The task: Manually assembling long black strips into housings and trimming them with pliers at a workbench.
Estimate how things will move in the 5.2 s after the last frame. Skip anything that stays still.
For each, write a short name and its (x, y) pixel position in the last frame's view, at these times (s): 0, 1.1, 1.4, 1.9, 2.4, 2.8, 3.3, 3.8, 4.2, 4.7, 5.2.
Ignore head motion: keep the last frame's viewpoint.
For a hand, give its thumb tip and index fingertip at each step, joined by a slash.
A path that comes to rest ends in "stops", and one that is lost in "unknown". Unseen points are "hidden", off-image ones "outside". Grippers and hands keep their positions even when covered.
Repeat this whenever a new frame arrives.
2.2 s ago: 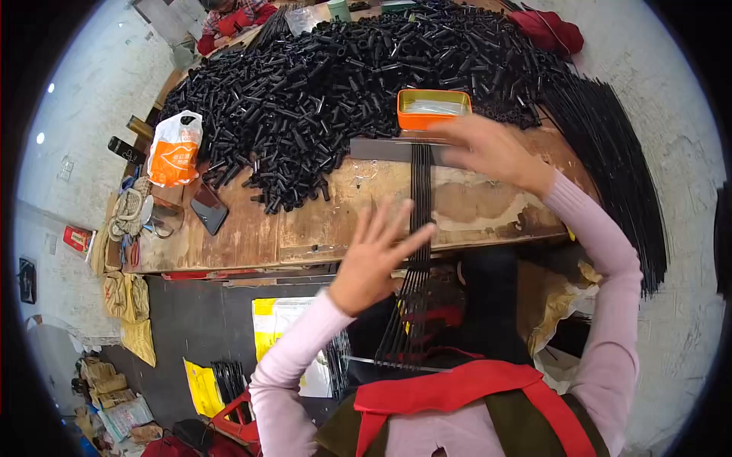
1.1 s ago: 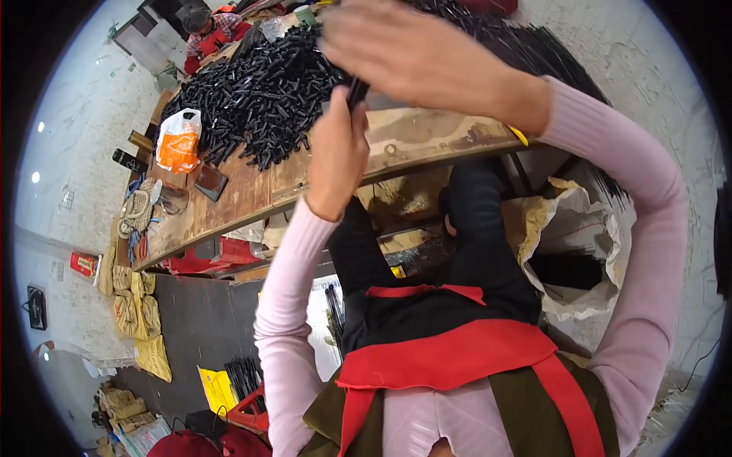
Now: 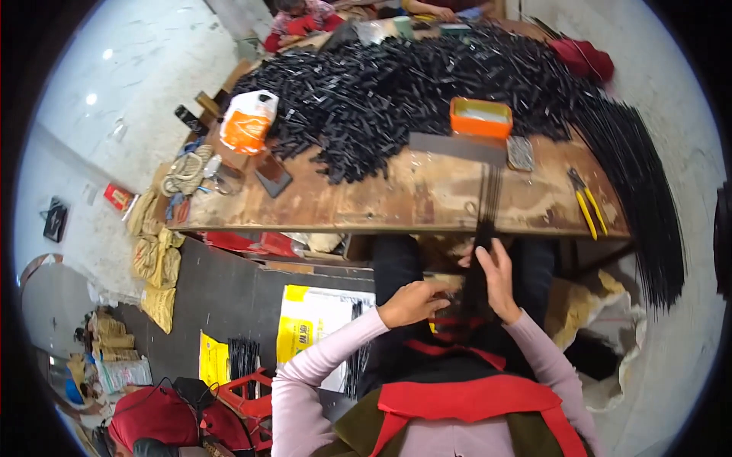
bundle of long black strips threaded with wire: (480, 251) (487, 243) (464, 250) (466, 340) (459, 351) (459, 351) (461, 354) stops
black plastic housing with narrow tip: hidden hidden (411, 169) (394, 198) (399, 257) (403, 262) (407, 269) (412, 275) (416, 278) (416, 278) (404, 288)
black plastic tube housing: hidden hidden hidden hidden hidden (446, 250) (442, 245) (432, 257) (436, 258) stops
left hand: (446, 303)/(451, 290) (372, 185)/(378, 176) (414, 175)/(416, 160) (434, 189)/(432, 179) (409, 242)/(413, 242) (455, 247)/(480, 248) (454, 240)/(470, 239) (426, 262)/(433, 259) (432, 264)/(440, 260) (433, 266)/(439, 262) (432, 280)/(435, 265)
right hand: (479, 248)/(474, 246) (474, 246)/(475, 243) (468, 246)/(454, 244) (452, 294)/(449, 293) (447, 305)/(444, 302) stops

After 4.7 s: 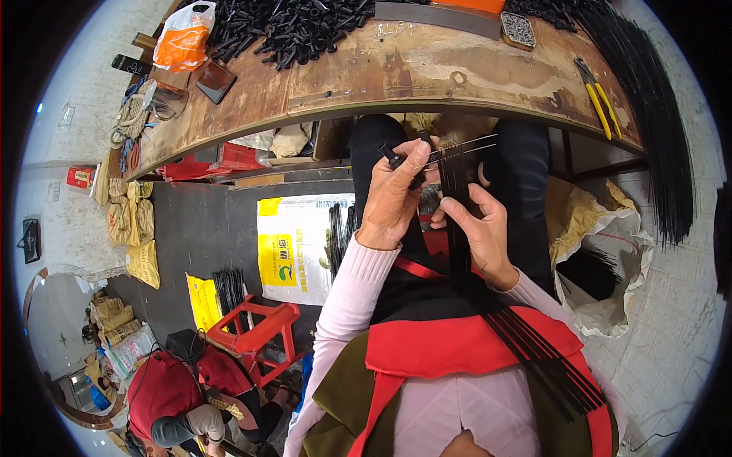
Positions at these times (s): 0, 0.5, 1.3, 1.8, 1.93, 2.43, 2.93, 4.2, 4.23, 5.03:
black plastic housing with narrow tip: (398, 163) (384, 177) (390, 173) (399, 182) (399, 183) (419, 119) (419, 116) (417, 124) stops
left hand: (421, 146)/(428, 143) (420, 164)/(423, 147) (415, 164)/(420, 148) (416, 159)/(440, 158) (414, 165)/(439, 161) (453, 117)/(466, 116) (422, 126)/(420, 114) (419, 140)/(409, 117) (420, 144)/(409, 116) (421, 165)/(396, 109)
right hand: (445, 202)/(440, 192) (439, 202)/(438, 197) (446, 194)/(437, 184) (445, 195)/(436, 184) (445, 195)/(431, 181) (444, 197)/(427, 172) (445, 193)/(432, 164) (446, 188)/(430, 160) (445, 187)/(430, 161) (442, 190)/(425, 165)

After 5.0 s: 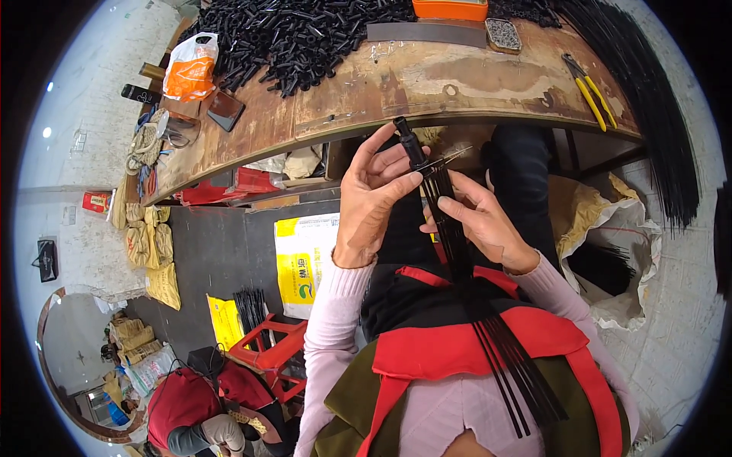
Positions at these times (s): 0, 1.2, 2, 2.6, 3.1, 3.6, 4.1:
bundle of long black strips threaded with wire: (462, 272) (460, 271) (459, 273) (457, 271) (455, 270) (400, 208) (396, 189)
black plastic housing with narrow tip: (409, 142) (404, 143) (404, 146) (397, 147) (403, 149) (374, 144) (377, 128)
left hand: (420, 178)/(393, 127) (403, 156)/(398, 135) (418, 182)/(384, 135) (407, 180)/(375, 131) (406, 180)/(402, 139) (386, 180)/(380, 157) (386, 160)/(385, 136)
right hand: (443, 200)/(425, 177) (437, 203)/(421, 179) (438, 199)/(423, 178) (435, 200)/(419, 179) (434, 200)/(414, 179) (417, 199)/(413, 178) (412, 185)/(406, 171)

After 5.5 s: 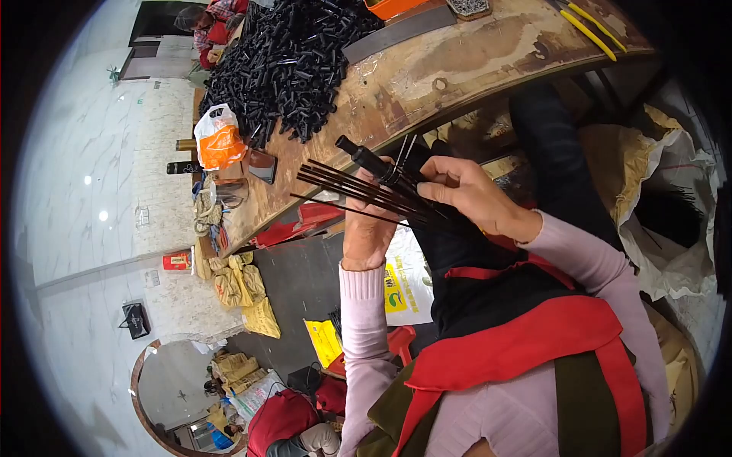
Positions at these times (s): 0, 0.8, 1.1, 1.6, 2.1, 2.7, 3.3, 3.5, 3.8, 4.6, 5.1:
bundle of long black strips threaded with wire: (403, 203) (410, 221) (407, 182) (393, 195) (395, 189) (394, 192) (388, 189) (393, 188) (398, 189) (412, 187) (413, 209)
black plastic housing with narrow tip: (366, 159) (368, 165) (383, 123) (374, 138) (372, 136) (377, 137) (369, 140) (373, 138) (377, 142) (394, 144) (397, 178)
yellow-handled pliers: (583, 23) (583, 23) (583, 23) (583, 23) (583, 23) (583, 23) (583, 23) (583, 23) (583, 23) (583, 23) (569, 18)
left hand: (386, 190)/(381, 159) (395, 191)/(389, 155) (394, 173)/(404, 152) (413, 178)/(398, 165) (414, 175)/(399, 164) (415, 176)/(402, 164) (421, 170)/(411, 160) (423, 169)/(416, 153) (425, 165)/(419, 155) (434, 168)/(440, 162) (436, 202)/(438, 188)
right hand: (419, 195)/(416, 189) (426, 199)/(417, 194) (428, 176)/(425, 168) (426, 188)/(424, 171) (426, 182)/(423, 169) (429, 180)/(428, 170) (430, 187)/(429, 175) (432, 177)/(430, 166) (435, 180)/(430, 169) (446, 173)/(423, 175) (564, 37)/(574, 14)

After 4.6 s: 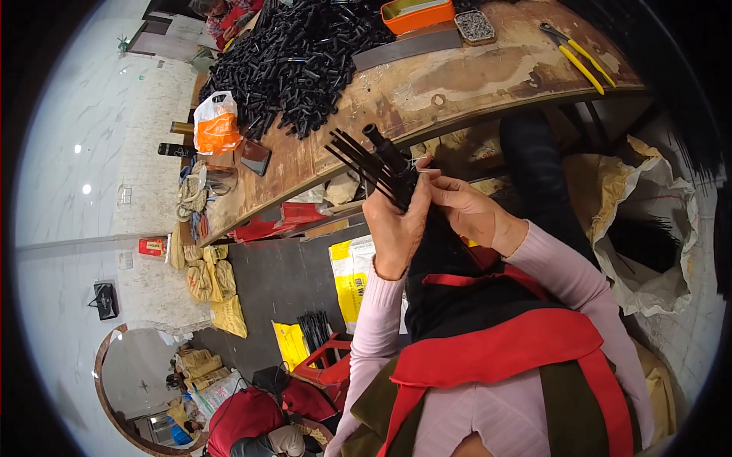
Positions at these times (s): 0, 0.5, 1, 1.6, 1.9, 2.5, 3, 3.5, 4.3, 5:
bundle of long black strips threaded with wire: (398, 192) (397, 211) (405, 204) (409, 212) (422, 207) (422, 203) (421, 204) (416, 200) (419, 214) (403, 207)
black plastic housing with narrow tip: (387, 151) (386, 181) (390, 168) (404, 172) (421, 162) (418, 156) (417, 157) (413, 155) (419, 168) (391, 166)
yellow-handled pliers: (576, 56) (564, 54) (498, 165) (463, 191) (474, 203) (474, 203) (479, 214) (475, 202) (477, 232) (476, 207)
left hand: (421, 177)/(426, 172) (420, 206)/(422, 194) (435, 195)/(438, 185) (438, 202)/(439, 165) (455, 202)/(459, 168) (445, 194)/(456, 162) (444, 193)/(460, 167) (439, 191)/(457, 169) (442, 209)/(453, 198) (426, 193)/(427, 189)
right hand: (431, 183)/(409, 182) (555, 72)/(568, 52) (514, 174)/(500, 159) (503, 185)/(463, 161) (503, 215)/(497, 180) (511, 208)/(507, 179) (494, 198)/(518, 230) (495, 207)/(504, 214) (501, 233)/(500, 223) (483, 213)/(488, 214)

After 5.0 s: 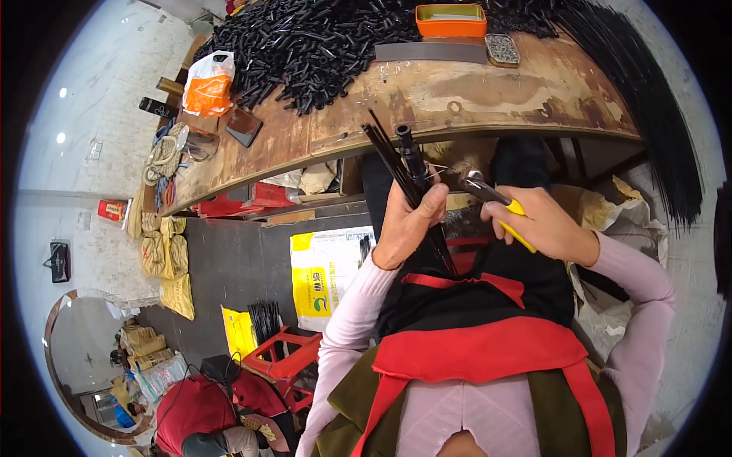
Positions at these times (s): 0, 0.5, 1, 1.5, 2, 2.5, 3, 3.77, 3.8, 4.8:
bundle of long black strips threaded with wire: (415, 197) (429, 199) (432, 200) (431, 184) (430, 185) (433, 190) (434, 196) (434, 198) (433, 196) (428, 149)
black plastic housing with narrow tip: (412, 153) (428, 157) (439, 155) (438, 136) (438, 140) (445, 151) (444, 158) (443, 161) (442, 161) (428, 117)
yellow-handled pliers: (506, 206) (503, 175) (513, 189) (509, 174) (511, 183) (513, 198) (517, 200) (508, 209) (507, 208) (503, 44)
left hand: (443, 187)/(442, 184) (459, 192)/(451, 198) (465, 198)/(458, 198) (458, 181)/(453, 178) (461, 184)/(464, 164) (472, 193)/(478, 164) (476, 198)/(484, 174) (473, 202)/(467, 186) (473, 202)/(467, 187) (450, 136)/(453, 134)
right hand: (491, 216)/(492, 219) (526, 184)/(486, 145) (525, 209)/(498, 178) (524, 202)/(509, 163) (526, 197)/(509, 156) (532, 214)/(512, 166) (536, 224)/(520, 185) (508, 224)/(504, 210) (508, 225)/(507, 214) (511, 52)/(509, 46)

